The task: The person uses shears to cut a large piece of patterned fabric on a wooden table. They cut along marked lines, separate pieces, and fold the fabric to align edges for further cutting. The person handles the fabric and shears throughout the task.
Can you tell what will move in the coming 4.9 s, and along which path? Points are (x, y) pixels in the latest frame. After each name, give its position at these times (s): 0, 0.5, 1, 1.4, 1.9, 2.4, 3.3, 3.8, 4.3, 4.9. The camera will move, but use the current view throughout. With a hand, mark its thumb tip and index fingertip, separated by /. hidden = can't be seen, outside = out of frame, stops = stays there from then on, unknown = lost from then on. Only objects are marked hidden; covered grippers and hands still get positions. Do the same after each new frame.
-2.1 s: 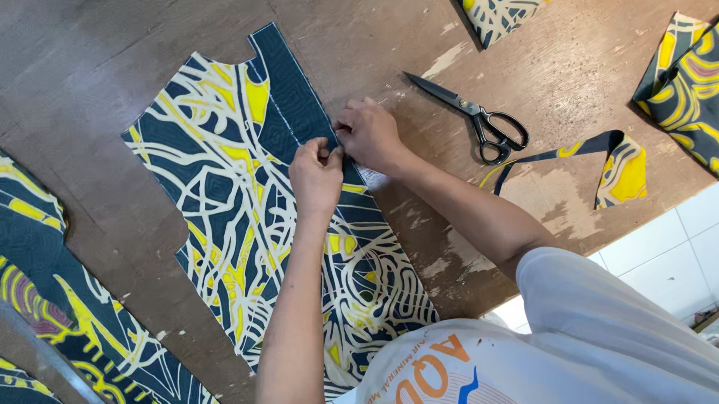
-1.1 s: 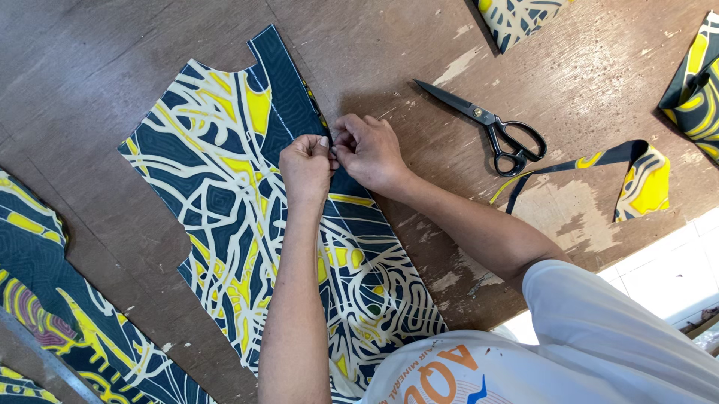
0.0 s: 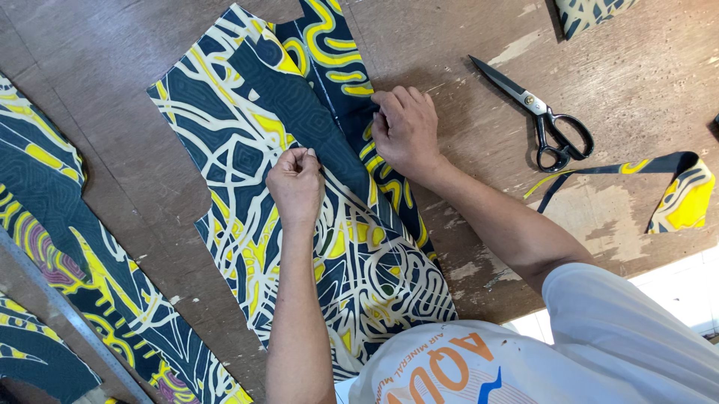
patterned bodice fabric panel: (303, 196) (308, 191) (306, 193) (307, 193) (311, 186) (309, 182) (317, 207) (314, 205) (314, 205) (315, 212)
left hand: (311, 151)/(317, 157) (319, 143)/(319, 141) (309, 170)/(301, 150) (313, 166)/(304, 145) (319, 161)/(311, 138) (321, 157)/(313, 135) (288, 271)/(273, 256) (315, 274)/(294, 258) stops
right hand: (379, 117)/(374, 101) (347, 192)/(336, 144) (365, 90)/(362, 77) (368, 77)/(364, 67) (348, 4)/(340, 3) outside (388, 214)/(374, 205) (382, 204)/(368, 197) (377, 198)/(369, 193) (376, 194)/(367, 191)

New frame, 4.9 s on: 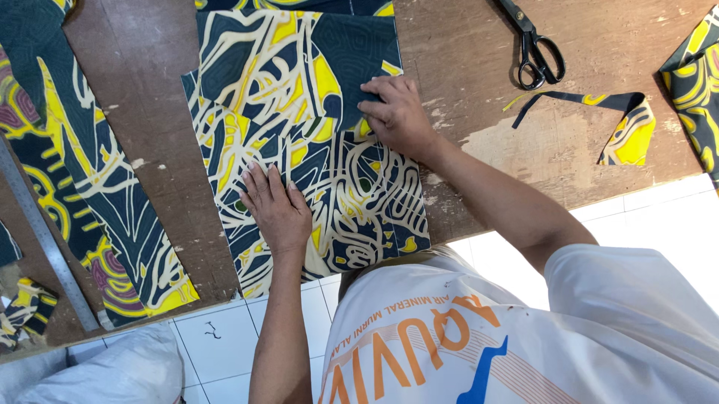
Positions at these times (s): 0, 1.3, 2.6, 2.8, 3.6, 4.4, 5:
patterned bodice fabric panel: (303, 123) (306, 110) (311, 120) (312, 124) (316, 137) (312, 121) (307, 117)
left hand: (292, 187)/(273, 168) (289, 185)/(265, 166) (219, 127)/(225, 114) (219, 133)/(228, 122) (246, 177)/(253, 159) (237, 193)/(235, 165) (207, 150)/(213, 154)
right hand: (366, 115)/(359, 110) outside (401, 19)/(405, 17) (400, 26)/(405, 25) (399, 65)/(403, 57) (397, 73)/(399, 67) (394, 71)/(398, 70)

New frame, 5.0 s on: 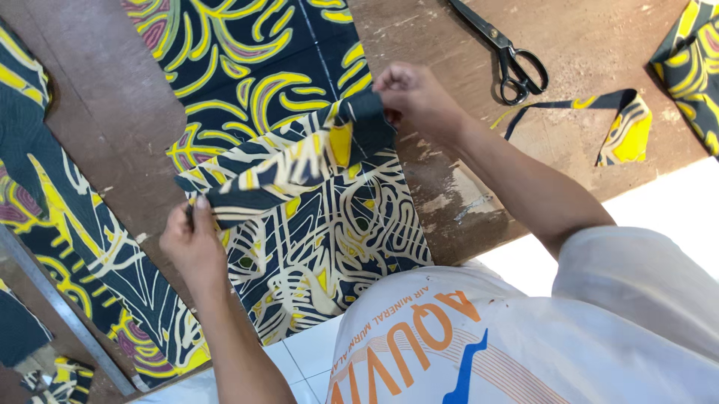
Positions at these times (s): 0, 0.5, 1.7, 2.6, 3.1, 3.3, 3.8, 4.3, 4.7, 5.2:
patterned bodice fabric panel: (294, 157) (290, 148) (292, 153) (292, 149) (243, 14) (313, 57) (342, 92) (337, 97) (327, 87) (327, 87)
black tailor's shears: (502, 45) (502, 45) (502, 45) (502, 45) (502, 45) (502, 45) (502, 45) (490, 27) (504, 28) (358, 192)
long teal and cream fabric offcut: (67, 202) (67, 202) (67, 202) (67, 202) (67, 202) (67, 202) (67, 202) (67, 202) (55, 231) (39, 230)
left hand: (203, 205)/(210, 206) (207, 176)/(211, 180) (232, 232)/(193, 220) (162, 156)/(130, 130) (141, 155)/(102, 124) (261, 188)/(256, 174) (267, 210)/(259, 193) (286, 220)/(276, 204) (211, 292)/(192, 289) (177, 292)/(170, 303)
right hand: (372, 99)/(377, 97) (363, 107)/(365, 99) (414, 170)/(416, 147) (378, 65)/(373, 42) unknown

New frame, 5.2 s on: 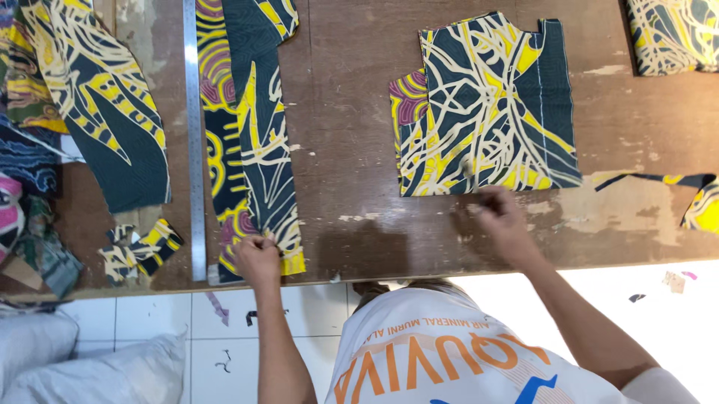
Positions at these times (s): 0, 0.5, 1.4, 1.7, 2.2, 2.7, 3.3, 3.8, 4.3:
black tailor's shears: (477, 193) (402, 202) (407, 208) stops
long yellow and purple swirl fabric strip: (220, 112) (220, 112) (238, 104) (243, 100) (252, 128) (269, 129) (285, 60) (298, 64) (254, 114)
long teal and cream fabric offcut: (264, 112) (247, 118) (353, 109) (331, 69) (318, 89) (352, 109) (344, 101) (633, 62) outside
left hand: (272, 231)/(261, 238) (310, 239)/(302, 245) (286, 244)/(278, 237) (291, 259)/(286, 253) (314, 278)/(308, 275) (325, 300)/(320, 302) (336, 243)/(333, 237) (339, 242)/(338, 233) (318, 269)/(314, 260)
right hand: (477, 211)/(482, 195) (399, 249)/(405, 209) (431, 182)/(408, 176) (320, 61)/(312, 6) (355, 126)/(338, 117) (372, 132)/(365, 131) (324, 154)/(306, 136) outside/(686, 43) outside

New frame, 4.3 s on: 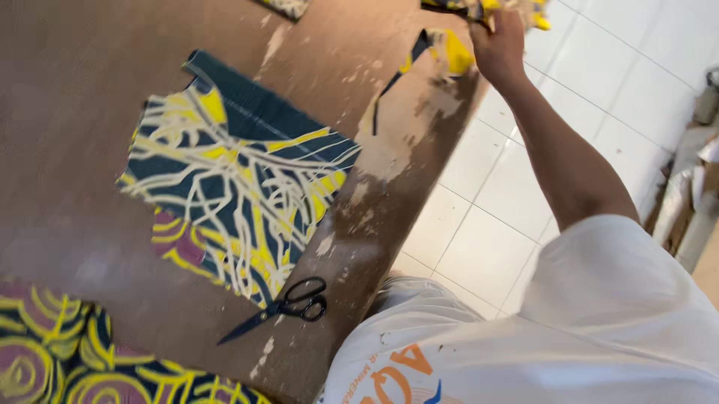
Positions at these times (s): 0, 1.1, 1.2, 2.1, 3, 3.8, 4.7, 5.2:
patterned bodice fabric panel: (236, 180) (236, 180) (236, 180) (258, 95) (254, 223) stops
long yellow and purple swirl fabric strip: (79, 365) (45, 369) (43, 373) (101, 352) (130, 316) (224, 310) (242, 305) (255, 314)
long teal and cream fabric offcut: (500, 11) hidden hidden hidden hidden outside hidden hidden
left hand: (281, 368)/(272, 365) (268, 375)/(245, 379) (269, 367)/(239, 371) (306, 379)/(299, 374) (196, 287)/(178, 274) (176, 361)/(161, 364) outside outside
right hand: (467, 7)/outside (64, 261)/(53, 251) (20, 312)/outside (254, 127)/(255, 81) (325, 239)/(319, 207) (402, 119)/(391, 90) (331, 170)/(325, 133) (244, 354)/(234, 334)

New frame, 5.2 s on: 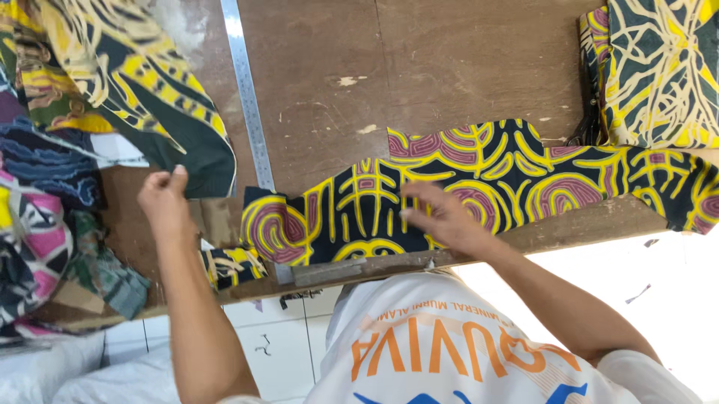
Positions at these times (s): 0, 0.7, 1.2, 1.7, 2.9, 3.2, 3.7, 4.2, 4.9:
long yellow and purple swirl fabric strip: (472, 185) (472, 185) (472, 185) (456, 206) (477, 183) stops
teal and cream sleeve fabric piece: (146, 90) (437, 178) (403, 184) (381, 151) (417, 164) (411, 184) (420, 192) (403, 208) (422, 223)
left hand: (183, 156)/(177, 164) (335, 196)/(367, 196) (289, 220)/(286, 224) (256, 200)/(254, 179) (374, 195)/(383, 170) (388, 203)/(400, 185) (326, 175)/(321, 151) (294, 231)/(277, 213) (266, 243)/(257, 234)
right hand: (406, 218)/(404, 196) (368, 247)/(363, 233) (634, 230)/(695, 239) (683, 210)/(694, 211) (469, 205)/(435, 192) (489, 266)/(476, 224) (524, 227)/(512, 219) (508, 202)/(521, 176) (506, 209)/(519, 186)

